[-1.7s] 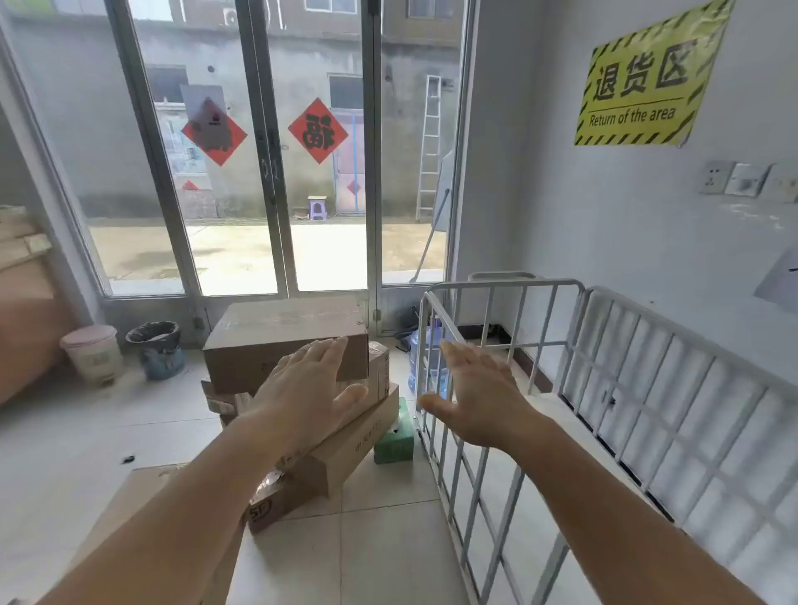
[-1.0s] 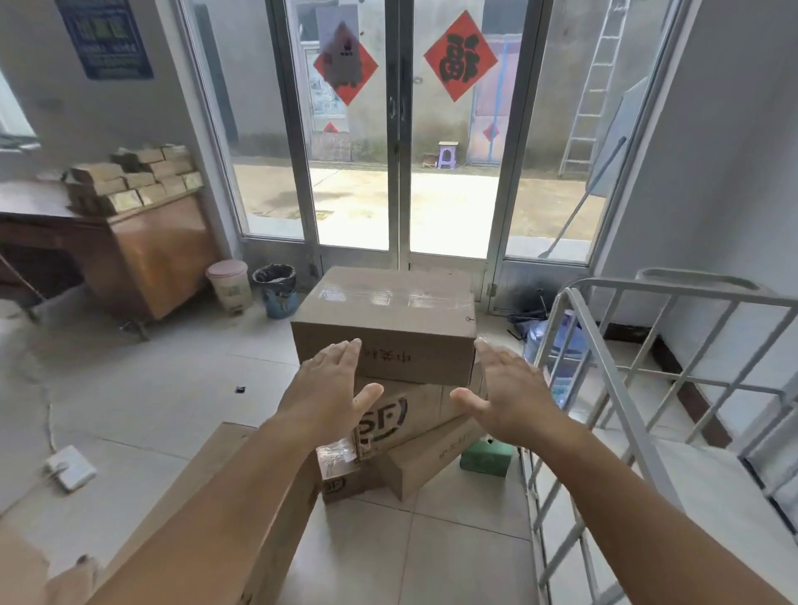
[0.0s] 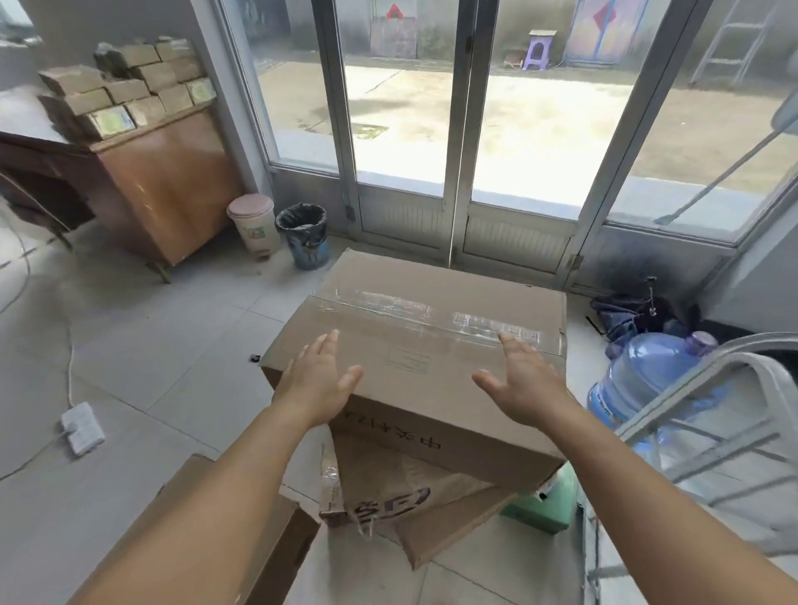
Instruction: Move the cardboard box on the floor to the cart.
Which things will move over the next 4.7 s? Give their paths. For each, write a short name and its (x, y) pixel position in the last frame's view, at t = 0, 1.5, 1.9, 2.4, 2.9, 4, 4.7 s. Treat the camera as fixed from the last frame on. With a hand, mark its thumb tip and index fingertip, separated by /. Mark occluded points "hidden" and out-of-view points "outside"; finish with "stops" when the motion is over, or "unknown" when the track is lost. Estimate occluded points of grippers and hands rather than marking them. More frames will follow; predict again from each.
plain cardboard box with stamp: (424, 355) (429, 346) (427, 341) (491, 319) (646, 321) outside outside
left hand: (358, 362)/(331, 325) (346, 340)/(305, 296) (348, 334)/(307, 288) (395, 306)/(355, 249) (510, 286)/(471, 218) outside outside
right hand: (474, 365)/(501, 324) (495, 374)/(577, 378) (499, 372)/(580, 378) (577, 373)/(688, 393) outside unknown

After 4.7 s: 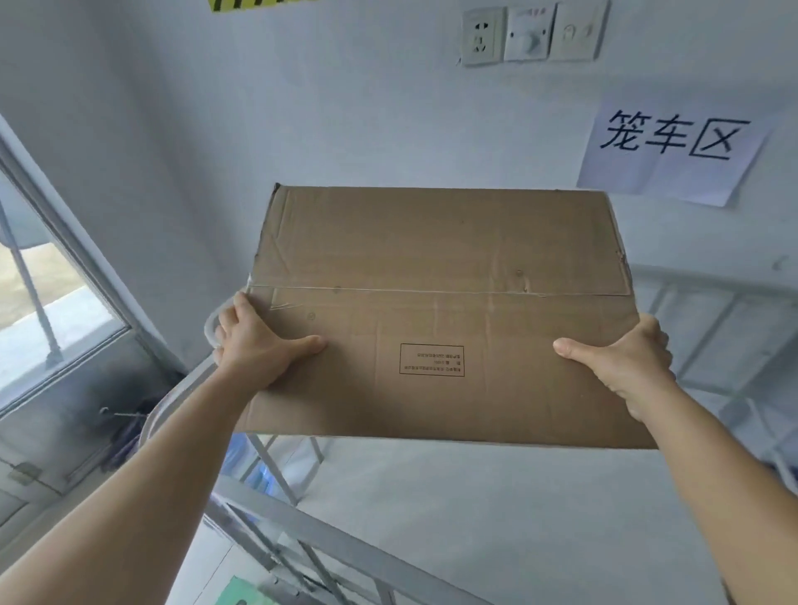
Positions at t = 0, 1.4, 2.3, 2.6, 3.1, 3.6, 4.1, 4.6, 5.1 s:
plain cardboard box with stamp: (443, 312) (609, 429) (615, 457) (610, 461) (610, 457) (619, 458) stops
left hand: (323, 336)/(237, 288) (534, 425)/(486, 382) (550, 455)/(517, 415) (548, 459)/(519, 420) (549, 459)/(525, 422) (572, 441)/(555, 405) (570, 452)/(551, 403) (528, 529)/(486, 448) outside
right hand: (552, 342)/(636, 315) (700, 475)/(773, 477) (692, 509)/(729, 504) (684, 509)/(720, 503) (683, 507)/(729, 499) (671, 482)/(697, 457) (643, 474)/(655, 431) (586, 537)/(583, 448) outside

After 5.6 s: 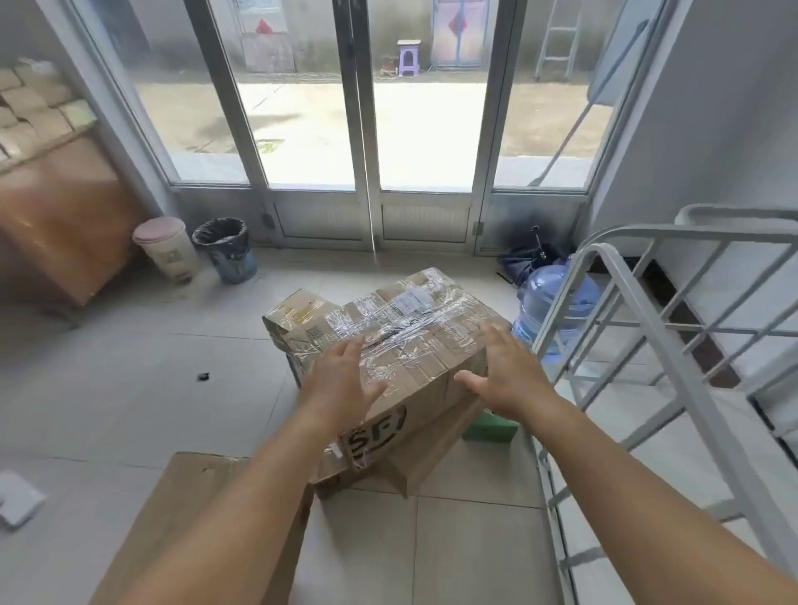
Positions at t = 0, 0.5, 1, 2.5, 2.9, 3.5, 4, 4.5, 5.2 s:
tape-wrapped SF cardboard box: (405, 355) (405, 355) (405, 355) (399, 331) (392, 290) (425, 226) (487, 195) (592, 192) outside
left hand: (387, 377)/(362, 328) (329, 357)/(303, 329) (349, 340)/(312, 331) (347, 359)/(289, 364) (334, 311)/(272, 309) (344, 230)/(282, 216) (390, 185)/(327, 163) (460, 158)/(385, 117) (719, 160)/(643, 107)
right hand: (453, 369)/(480, 314) (393, 340)/(411, 299) (421, 311)/(431, 287) (445, 311)/(461, 287) (449, 277)/(468, 254) (499, 218)/(545, 192) (594, 189)/(672, 159) (770, 200)/outside outside

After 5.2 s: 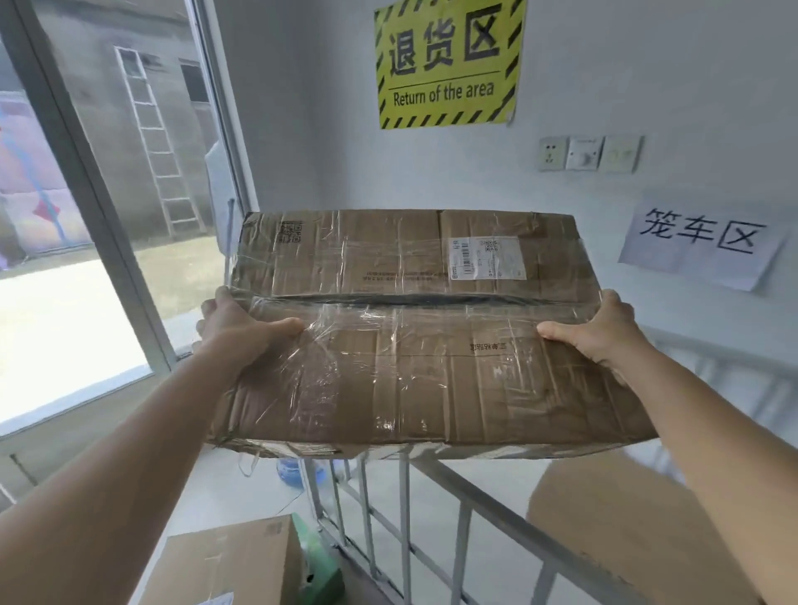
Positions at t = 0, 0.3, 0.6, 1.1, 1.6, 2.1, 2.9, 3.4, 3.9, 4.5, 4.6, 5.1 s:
tape-wrapped SF cardboard box: (418, 327) (471, 329) (500, 339) (501, 383) (485, 439) (463, 470) (454, 496) (470, 501) (470, 493) (493, 467) stops
left hand: (306, 321)/(242, 297) (393, 301)/(342, 277) (433, 297)/(387, 276) (432, 320)/(398, 303) (418, 352)/(397, 336) (417, 381)/(398, 364) (417, 413)/(402, 390) (421, 424)/(416, 400) (426, 462)/(451, 439) (446, 439)/(463, 426) (446, 438)/(464, 426) (453, 426)/(460, 407)
right hand: (533, 326)/(593, 297) (597, 327)/(661, 306) (611, 332)/(668, 317) (569, 352)/(623, 345) (527, 395)/(571, 397) (512, 430)/(552, 433) (498, 467)/(536, 470) (501, 470)/(537, 466) (462, 483)/(467, 451) (479, 466)/(485, 438) (479, 467)/(485, 439) (477, 440)/(487, 420)

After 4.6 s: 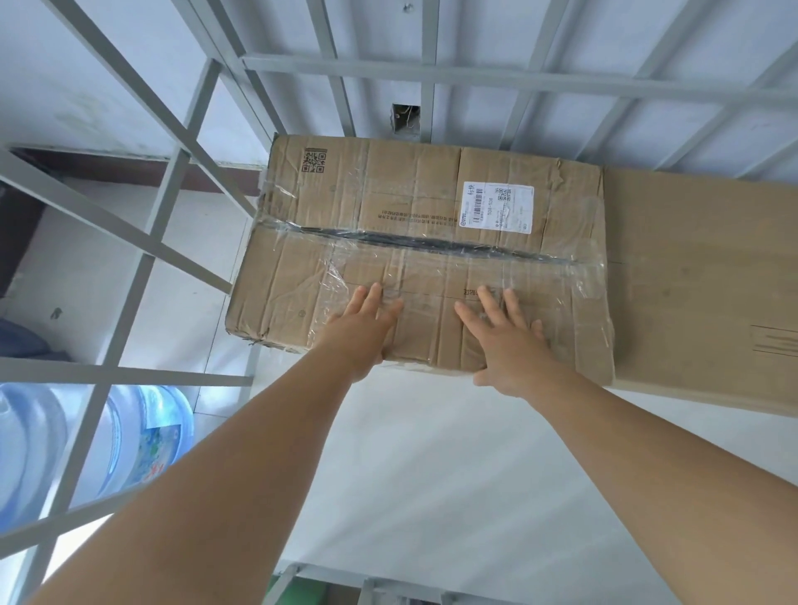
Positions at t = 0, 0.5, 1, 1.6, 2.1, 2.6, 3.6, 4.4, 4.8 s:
left hand: (374, 347)/(397, 291) (395, 360)/(384, 286) outside/(45, 369) unknown
right hand: (477, 375)/(460, 300) (480, 372)/(476, 286) (375, 558)/(322, 231) unknown

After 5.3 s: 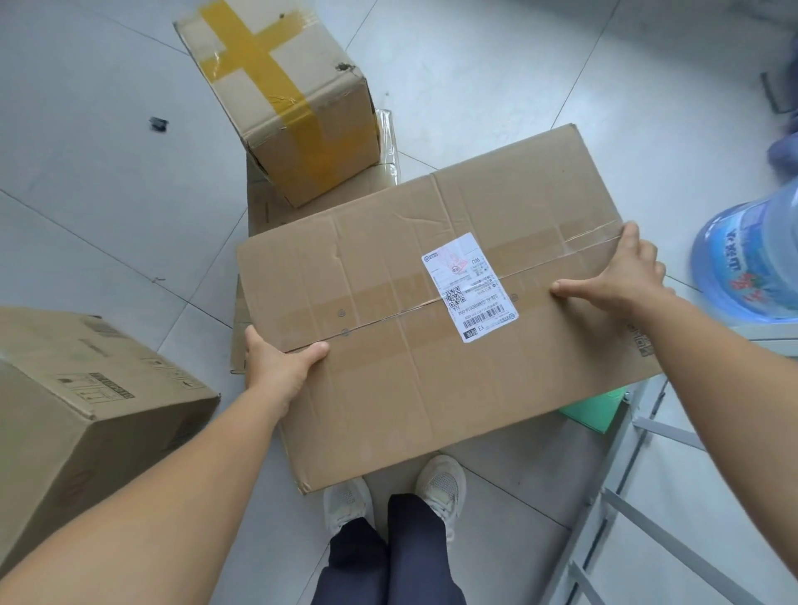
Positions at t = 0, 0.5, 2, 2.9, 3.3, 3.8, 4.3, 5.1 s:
flat cardboard box with white label: (443, 306) (451, 270) hidden hidden hidden hidden outside outside
left hand: (327, 343)/(270, 328) (259, 301)/(190, 268) unknown
right hand: (549, 286)/(631, 223) (623, 249)/(783, 152) unknown

